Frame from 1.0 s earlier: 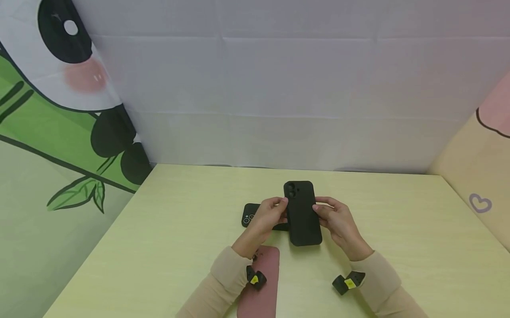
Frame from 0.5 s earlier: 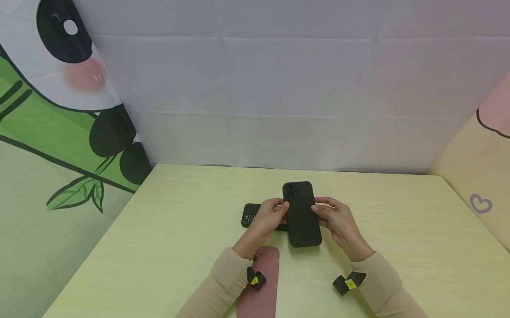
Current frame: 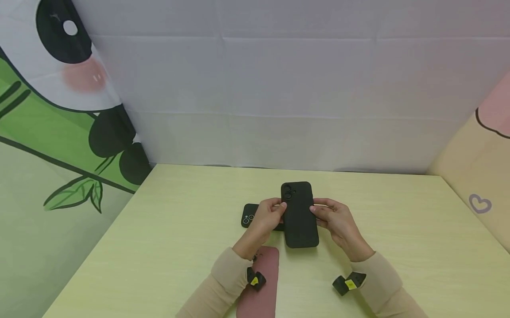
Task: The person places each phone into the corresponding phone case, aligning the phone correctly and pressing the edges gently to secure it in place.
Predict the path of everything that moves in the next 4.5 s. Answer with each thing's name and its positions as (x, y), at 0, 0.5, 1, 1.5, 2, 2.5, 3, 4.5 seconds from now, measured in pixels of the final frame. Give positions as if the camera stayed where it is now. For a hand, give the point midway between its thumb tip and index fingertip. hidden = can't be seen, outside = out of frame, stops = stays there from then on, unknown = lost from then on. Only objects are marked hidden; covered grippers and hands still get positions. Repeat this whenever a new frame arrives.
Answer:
black phone in a black case: (300, 215) (299, 217) (297, 223) (301, 224) (312, 210) (309, 208) (305, 201) (300, 195)
left hand: (279, 202) (280, 204) (281, 206) (285, 211) (282, 223) (279, 216) (275, 205) (271, 207)
right hand: (304, 204) (303, 203) (305, 206) (309, 205) (321, 198) (320, 199) (320, 188) (318, 190)

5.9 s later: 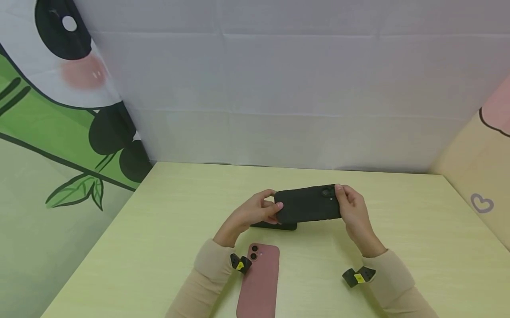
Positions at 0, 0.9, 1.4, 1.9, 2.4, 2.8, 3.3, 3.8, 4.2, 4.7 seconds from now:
black phone in a black case: (308, 204) (307, 207) (305, 207) (305, 207) (300, 207) (296, 208) (295, 213) (300, 203) (295, 207) (296, 222)
left hand: (275, 202) (273, 197) (269, 195) (269, 195) (266, 189) (265, 190) (267, 189) (266, 190) (262, 190) (271, 195)
right hand: (325, 189) (323, 190) (321, 191) (320, 191) (319, 195) (314, 198) (308, 203) (311, 198) (304, 205) (297, 213)

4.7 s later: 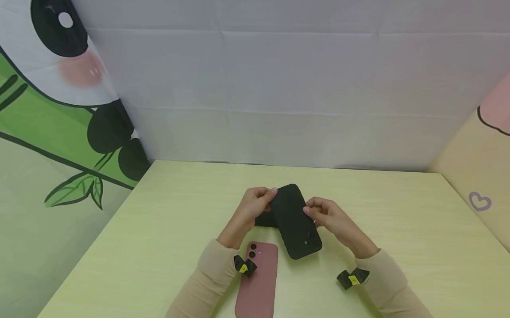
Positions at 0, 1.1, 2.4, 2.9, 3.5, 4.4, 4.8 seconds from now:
black phone in a black case: (296, 221) (309, 198) (322, 207) (323, 210) (314, 205) (308, 191) (309, 192)
left hand: (271, 193) (291, 215) (299, 225) (301, 226) (287, 211) (282, 205) (277, 198)
right hand: (297, 212) (313, 193) (328, 181) stops

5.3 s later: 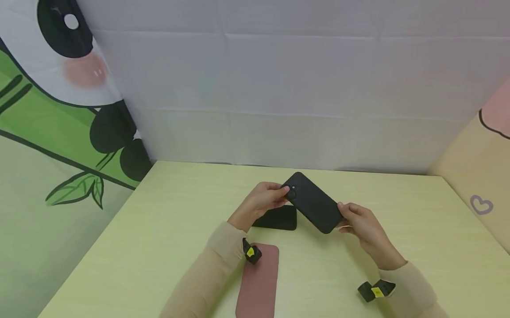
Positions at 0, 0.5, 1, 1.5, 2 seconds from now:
black phone in a black case: (312, 202) (320, 208) (321, 215) (320, 219) (318, 220)
left hand: (282, 190) (296, 184) (302, 192) (299, 199) (297, 198)
right hand: (328, 208) (331, 223) (326, 236) (323, 233) (321, 234)

